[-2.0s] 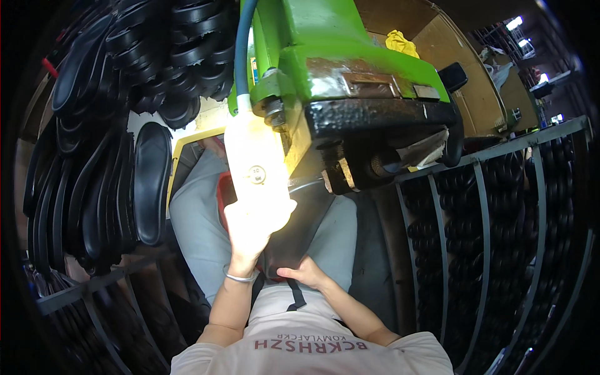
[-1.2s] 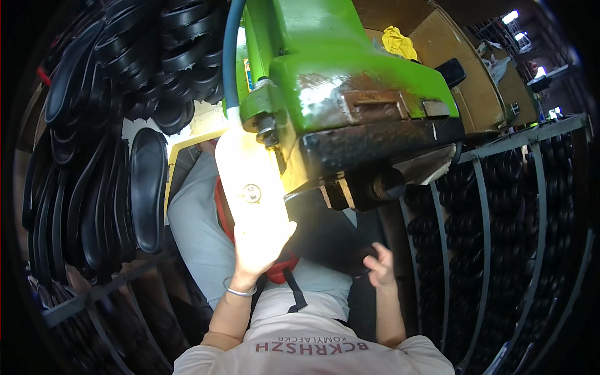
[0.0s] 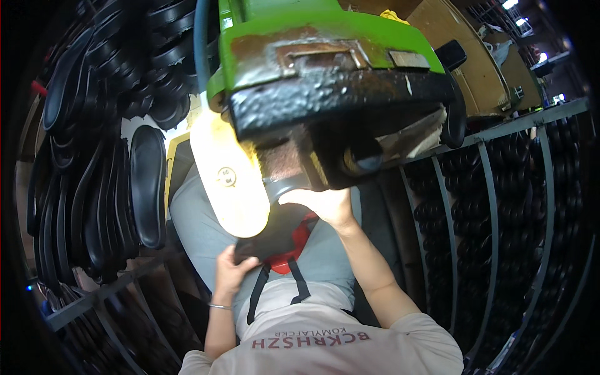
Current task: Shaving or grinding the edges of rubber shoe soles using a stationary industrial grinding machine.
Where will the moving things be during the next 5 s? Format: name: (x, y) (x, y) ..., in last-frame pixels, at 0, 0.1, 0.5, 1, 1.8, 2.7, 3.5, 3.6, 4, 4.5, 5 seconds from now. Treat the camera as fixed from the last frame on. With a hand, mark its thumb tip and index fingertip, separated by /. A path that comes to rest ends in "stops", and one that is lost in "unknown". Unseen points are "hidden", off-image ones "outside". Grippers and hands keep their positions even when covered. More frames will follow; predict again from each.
black rubber shoe sole: (277, 230) (282, 224) (305, 223) (305, 216) (295, 218) (322, 60) hidden hidden hidden hidden hidden
black rubber shoe sole: (147, 186) (147, 186) (147, 186) (147, 186) (147, 186) (146, 185) (311, 223) (319, 216) (315, 226) (304, 200) (268, 231)
left hand: (256, 259)/(250, 245) (270, 258)/(265, 245) (282, 232)/(272, 219) (302, 192)/(289, 184) (280, 213)/(273, 215) (161, 227)/(145, 217) (307, 219)/(295, 190) (315, 198)/(310, 182) (288, 205)/(281, 193) (249, 207)/(242, 189) (236, 258)/(233, 242)
right hand: (283, 197)/(308, 164) (279, 204)/(301, 164) (324, 239)/(323, 226) (280, 261)/(274, 250) (299, 262)/(294, 251) (337, 190)/(346, 177) (346, 240)/(344, 223) (336, 247)/(334, 232) (348, 251)/(347, 235) (383, 161)/(387, 140) (287, 191)/(296, 169)

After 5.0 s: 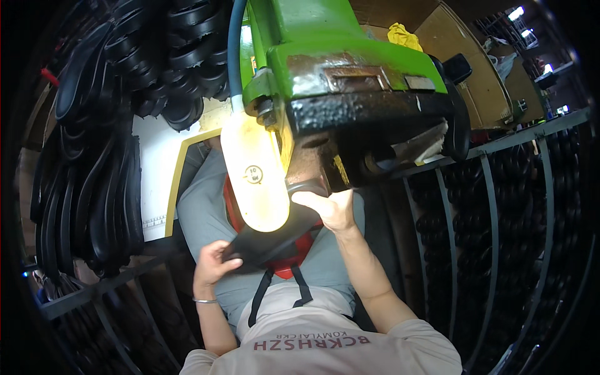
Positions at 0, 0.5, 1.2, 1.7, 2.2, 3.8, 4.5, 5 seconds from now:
black rubber shoe sole: (277, 234) (320, 227) (328, 206) (261, 217) (296, 217) hidden hidden hidden
black rubber shoe sole: hidden hidden hidden hidden hidden (39, 181) (112, 283) (327, 226)
left hand: (242, 260)/(239, 245) (308, 196)/(305, 192) (278, 218)/(265, 192) (205, 234)/(197, 226) (278, 249)/(273, 242) unknown
right hand: (298, 197)/(307, 176) (305, 269)/(306, 249) (394, 192)/(394, 179) (318, 197)/(324, 182) (310, 203)/(330, 179) (326, 147)/(320, 143) (311, 216)/(291, 205) (322, 265)/(321, 245)

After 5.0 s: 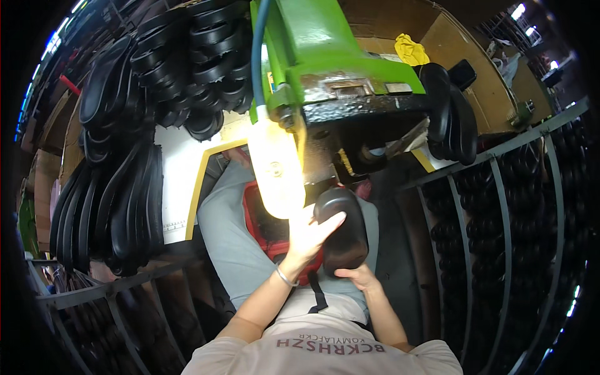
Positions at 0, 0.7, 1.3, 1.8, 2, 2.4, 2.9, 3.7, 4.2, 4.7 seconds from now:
black rubber shoe sole: (341, 232) (343, 212) (297, 237) (327, 231) (349, 226) (338, 214) (279, 223) (359, 79) hidden hidden
black rubber shoe sole: hidden hidden hidden hidden hidden hidden hidden hidden (73, 185) (60, 215)
left hand: (338, 217)/(336, 207) (303, 219)/(285, 193) (275, 267)/(274, 253) (309, 212)/(305, 202) (318, 217)/(311, 198) (297, 213)/(286, 193) (223, 238)/(213, 232) (309, 204)/(310, 192) (86, 208)/(64, 213) (55, 234)/(51, 243)
right hand: (337, 271)/(336, 252) (401, 198)/(408, 182) (315, 203)/(324, 180) (343, 271)/(341, 255) (397, 243)/(400, 228) (411, 170)/(414, 155) (310, 214)/(326, 180) (376, 116)/(385, 106) (323, 69)/(324, 70) (344, 163)/(342, 164)

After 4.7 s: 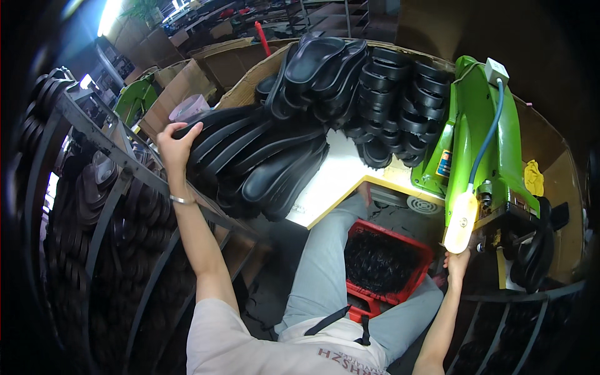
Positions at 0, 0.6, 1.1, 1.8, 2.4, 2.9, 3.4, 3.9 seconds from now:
black rubber shoe sole: (216, 119) (404, 284) (425, 293) (393, 259) (422, 288) (439, 289) (404, 261) (411, 279)
left hand: (198, 126)/(184, 127) (409, 282)/(412, 263) (422, 270)/(424, 262) (353, 238)/(353, 222) (424, 265)/(426, 257) (416, 270)/(417, 257) (359, 244)/(361, 231) (386, 294)/(387, 284)
right hand: (451, 249)/(450, 250) (396, 313)/(408, 301) (422, 329)/(430, 316) (445, 274)/(448, 264) (415, 293)/(429, 277) (450, 324)/(456, 316) (455, 276)/(463, 264) (421, 262)/(448, 255)

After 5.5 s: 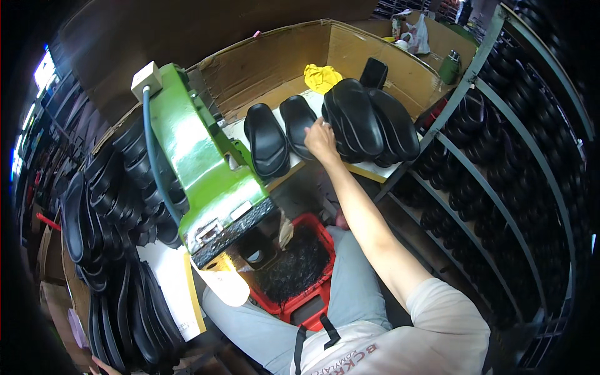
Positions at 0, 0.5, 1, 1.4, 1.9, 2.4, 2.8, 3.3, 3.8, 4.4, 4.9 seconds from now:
black rubber shoe sole: (97, 336) (97, 336) (167, 359) (320, 291) (327, 274) (293, 274) (290, 293) (316, 281) (332, 254) (225, 310) (295, 288)
right hand: (307, 130)/(322, 121) (307, 118)/(328, 112) (315, 125)/(325, 115) (349, 304)/(340, 293) (355, 291)/(348, 274) (342, 232)/(340, 205) (283, 269)/(289, 249) (349, 303)/(344, 291) (375, 201)/(375, 188) (292, 272)/(293, 245) (270, 284)/(281, 256)

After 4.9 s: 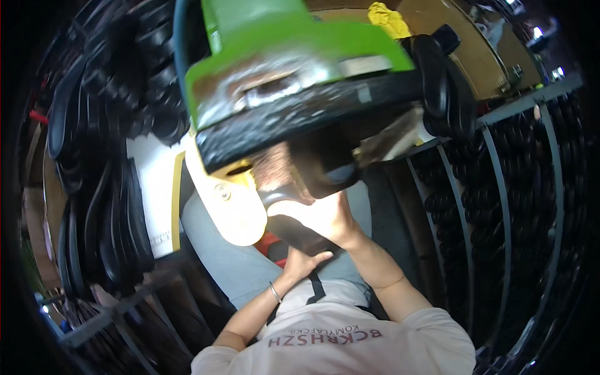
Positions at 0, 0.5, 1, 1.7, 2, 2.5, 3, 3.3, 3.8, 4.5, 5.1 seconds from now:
black rubber shoe sole: (295, 225) (359, 48) hidden hidden hidden hidden hidden hidden hidden hidden hidden
black rubber shoe sole: hidden (80, 247) (81, 242) (292, 241) (327, 217) (334, 199) (251, 232) (287, 236) (314, 225) (236, 229) (296, 226)
left hand: (331, 253)/(318, 235) (91, 250)/(78, 268) (88, 280)/(75, 274) (266, 239)/(229, 204) (317, 192)/(308, 184) (294, 206)/(285, 194) (203, 238)/(196, 227) (268, 254)/(263, 239) (295, 201)/(293, 200) (246, 236)/(236, 211) (287, 229)/(280, 206)
right hand: (275, 214)/(300, 184) (373, 88)/(385, 76) (290, 129)/(296, 112) (338, 237)/(337, 214) (337, 250)/(333, 237) (408, 161)/(408, 151) (321, 187)/(323, 170) (301, 195)/(307, 182) (318, 258)/(315, 243) (377, 169)/(377, 157) (288, 213)/(308, 169)

